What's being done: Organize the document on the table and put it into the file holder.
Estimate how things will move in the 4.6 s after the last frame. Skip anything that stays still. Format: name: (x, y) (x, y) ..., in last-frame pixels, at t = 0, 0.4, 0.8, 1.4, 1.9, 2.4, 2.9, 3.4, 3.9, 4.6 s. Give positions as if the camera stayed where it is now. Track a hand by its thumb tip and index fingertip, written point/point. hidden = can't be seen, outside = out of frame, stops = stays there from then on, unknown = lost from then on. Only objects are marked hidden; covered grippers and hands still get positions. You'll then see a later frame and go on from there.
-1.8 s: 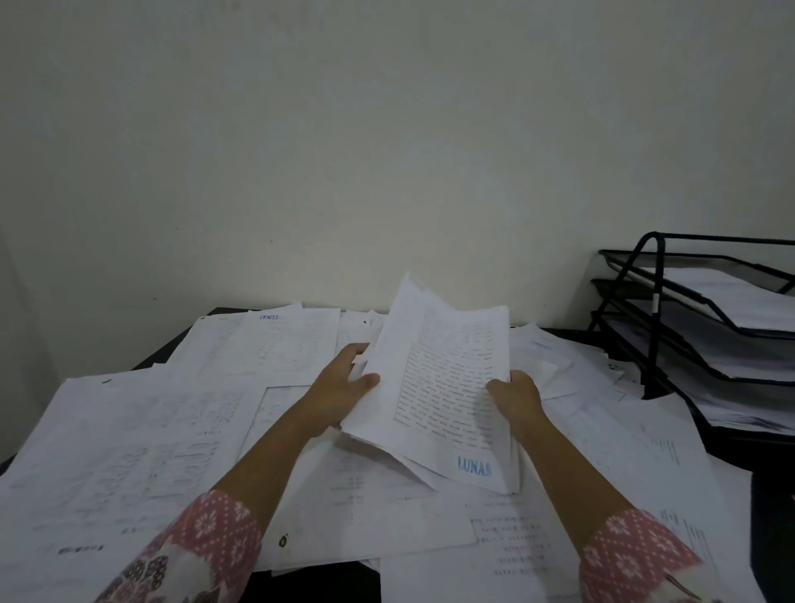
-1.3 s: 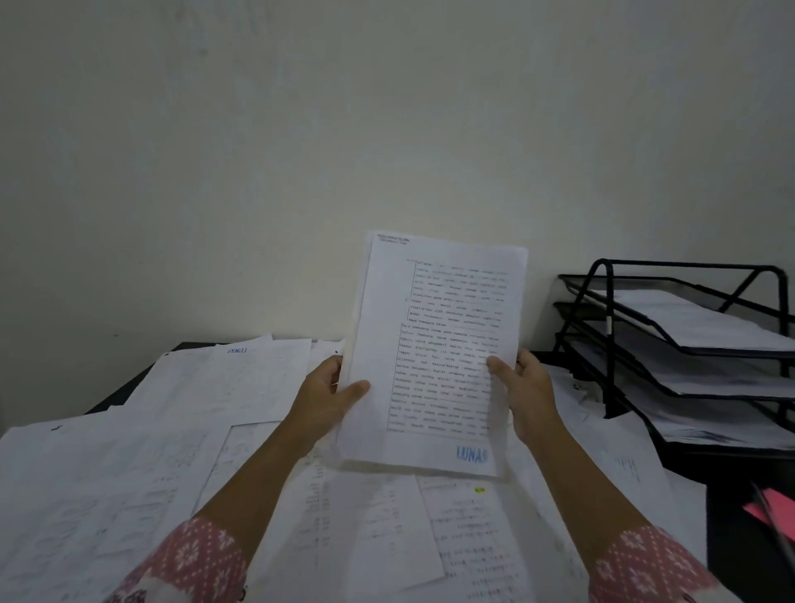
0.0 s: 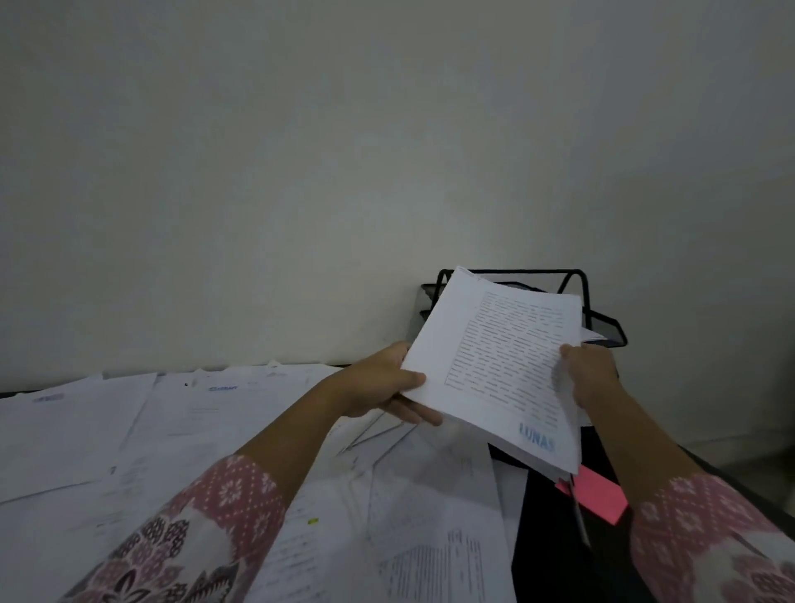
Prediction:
paper stack with handwritten text and blue stamp: (499, 367) (530, 347) (533, 329) (538, 324) (525, 323) (541, 321) stops
paper stack with printed lists and blue stamp: outside outside outside outside outside outside outside outside (181, 477) (226, 441)
left hand: (425, 376)/(437, 360) (457, 356)/(474, 347) (478, 344)/(495, 338) (513, 331)/(501, 323) (509, 328)/(501, 321) (358, 399)/(354, 394) (187, 474)/(186, 462) (177, 487)/(181, 464) (153, 455)/(138, 447) (189, 438)/(158, 430)
right hand: (565, 351)/(561, 351) (582, 358)/(582, 361) (605, 355)/(603, 359) (598, 327)/(606, 327) (586, 329)/(597, 321) (415, 358)/(418, 350) (252, 480)/(266, 484) (211, 511)/(232, 494) (325, 439)/(321, 444) (352, 426)/(347, 434)

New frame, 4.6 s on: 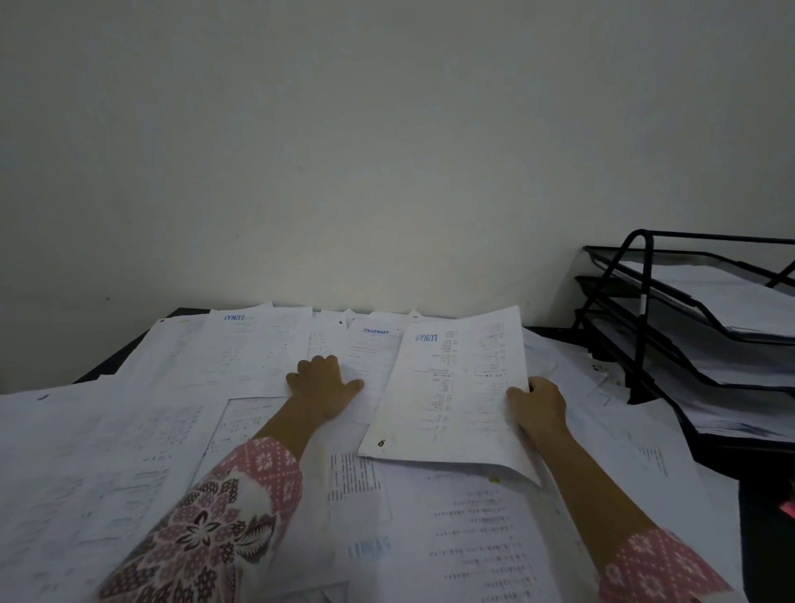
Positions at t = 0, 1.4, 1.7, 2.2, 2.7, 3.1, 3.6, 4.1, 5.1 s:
paper stack with printed lists and blue stamp: (453, 392) (365, 379) (360, 377) (390, 388) (458, 426) (482, 424) (485, 395) (484, 328) (515, 331)
left hand: (361, 375)/(331, 362) (305, 392)/(294, 367) (302, 394)/(284, 372) (330, 395)/(317, 372) (394, 404)/(386, 381) (422, 414)/(412, 403) (425, 368)/(409, 367) (420, 334)/(410, 312) (449, 323)/(442, 311)
right hand: (517, 391)/(515, 399) (451, 428)/(498, 417) (464, 437)/(500, 417) (560, 399)/(560, 426) (547, 390)/(539, 398) (530, 408)/(536, 382) (538, 387)/(535, 362) (539, 330)/(534, 320) (588, 313)/(576, 325)

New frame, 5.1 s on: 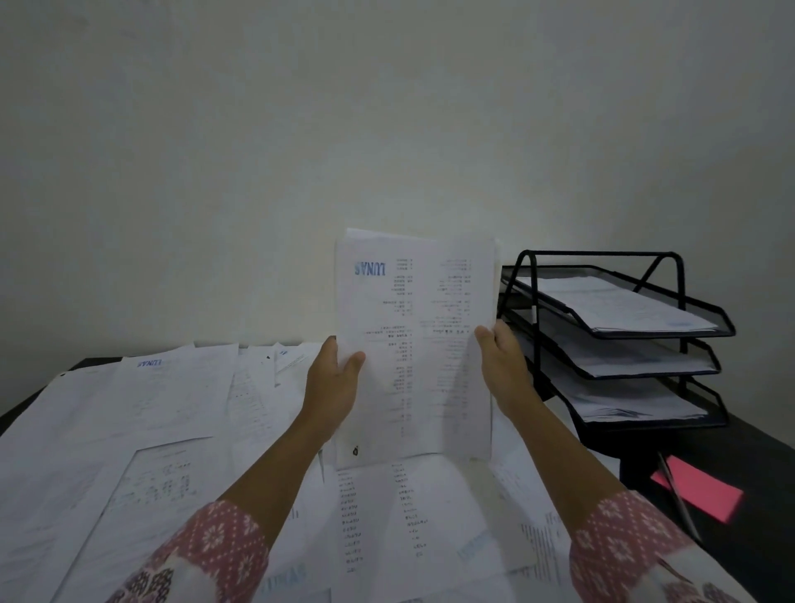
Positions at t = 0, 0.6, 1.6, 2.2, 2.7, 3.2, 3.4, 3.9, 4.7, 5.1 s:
paper stack with printed lists and blue stamp: (416, 348) (474, 435) (623, 390) (636, 368) (636, 358) (624, 356) stops
paper stack with handwritten notes and table form: (390, 381) (390, 381) (390, 381) (390, 381) (390, 381) (390, 381) (390, 381) (390, 381) (390, 381) (406, 397)
left hand: (359, 347)/(354, 337) (428, 376)/(416, 361) (552, 399)/(564, 390) (587, 378)/(567, 361) (598, 371)/(581, 356) (594, 373)/(576, 351) (600, 374)/(576, 354) (465, 397)/(458, 378) (351, 449)/(337, 428) (361, 428)/(335, 401)
right hand: (480, 326)/(474, 337) (551, 358)/(547, 358) (705, 402)/(703, 416) (709, 389)/(705, 390) (706, 377)/(704, 372) (681, 365)/(687, 363) (671, 367)/(686, 362) (543, 371)/(545, 365) (448, 414)/(469, 403) (465, 444)/(479, 437)

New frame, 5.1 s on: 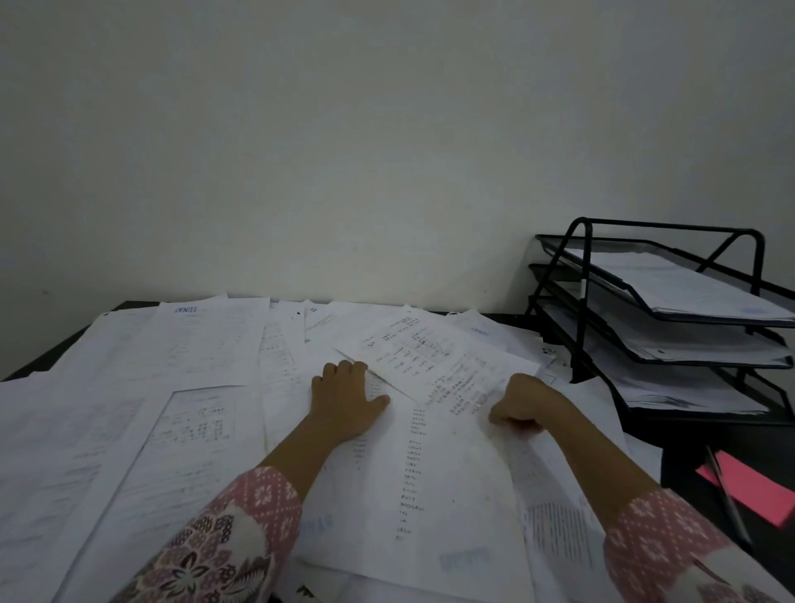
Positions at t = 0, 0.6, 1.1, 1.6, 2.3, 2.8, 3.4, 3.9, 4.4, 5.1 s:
paper stack with handwritten notes and table form: (435, 364) (442, 368) (460, 373) (452, 410) (438, 391) (422, 369) (374, 377) (377, 370) (352, 348) (247, 434)
left hand: (389, 390)/(364, 362) (396, 389)/(358, 372) (365, 352)/(353, 356) (400, 369)/(367, 353) (382, 345)/(374, 351) (365, 367)/(350, 346) (127, 414)/(95, 418) (142, 403)/(143, 387) (101, 438)/(5, 448) (88, 409)/(96, 394)
right hand: (495, 416)/(510, 411) (470, 371)/(508, 352) (512, 400)/(515, 400) (506, 424)/(519, 416) (489, 369)/(480, 370) (466, 374)/(461, 363) (413, 380)/(412, 370) (415, 379)/(415, 369) (384, 370)/(386, 360) (288, 410)/(295, 404)

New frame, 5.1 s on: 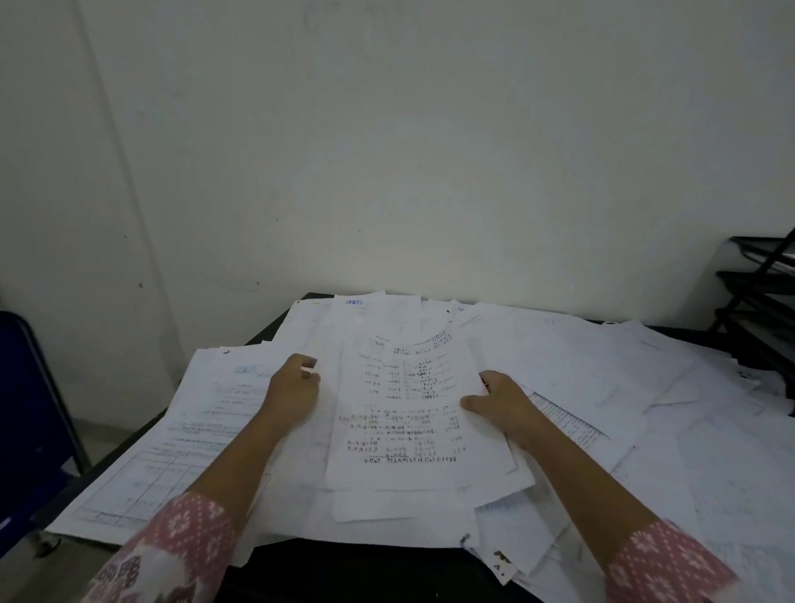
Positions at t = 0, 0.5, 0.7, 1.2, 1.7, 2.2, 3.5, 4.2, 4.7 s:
paper stack with handwritten notes and table form: (410, 413) (437, 386) (440, 360) (470, 360) (471, 361) (475, 353) (456, 389) (479, 391) (465, 364)
left hand: (312, 370)/(314, 360) (384, 366)/(370, 338) (382, 354)/(373, 326) (310, 362)/(316, 350) (327, 374)/(317, 366) (370, 364)/(363, 341) (359, 337)/(338, 318) (339, 340)/(318, 334) (364, 362)/(345, 344)
right hand: (461, 395)/(464, 391) (486, 372)/(499, 370) (491, 367)/(490, 372) (528, 366)/(529, 370) (527, 368)/(528, 366) (533, 364)/(536, 368) (565, 387)/(557, 380) (540, 386)/(543, 375) (528, 372)/(530, 369)

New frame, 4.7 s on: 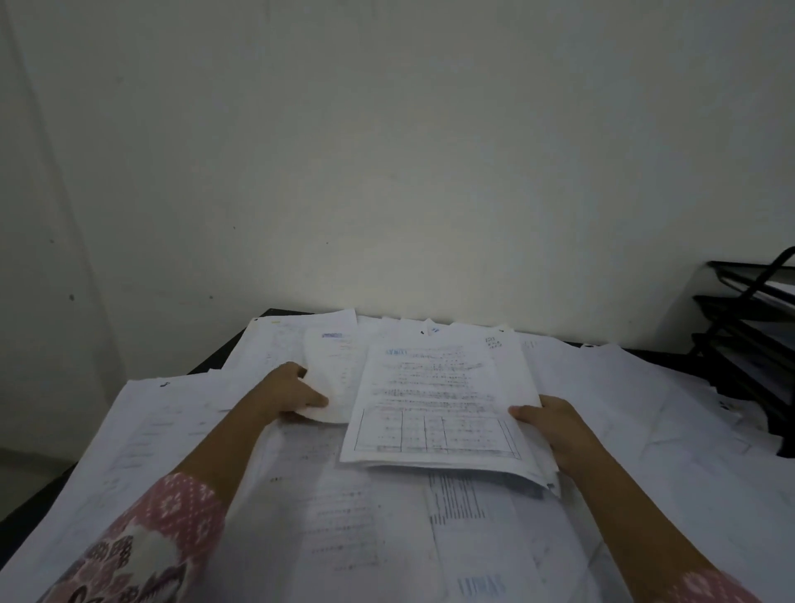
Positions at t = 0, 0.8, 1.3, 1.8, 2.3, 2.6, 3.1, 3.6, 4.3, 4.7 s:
paper stack with handwritten notes and table form: (441, 400) (439, 373) (514, 333) (539, 350) (561, 346) (673, 338) outside outside outside outside
left hand: (327, 399)/(306, 375) (399, 376)/(386, 337) (457, 311)/(431, 291) (468, 329)/(456, 317) (504, 323)/(490, 302) (585, 311)/(573, 285) (782, 406)/(759, 369) outside outside outside
right hand: (509, 411)/(511, 405) (485, 374)/(500, 379) (582, 339)/(597, 316) (619, 326)/(628, 320) (647, 329)/(655, 318) outside/(793, 301) outside outside outside outside

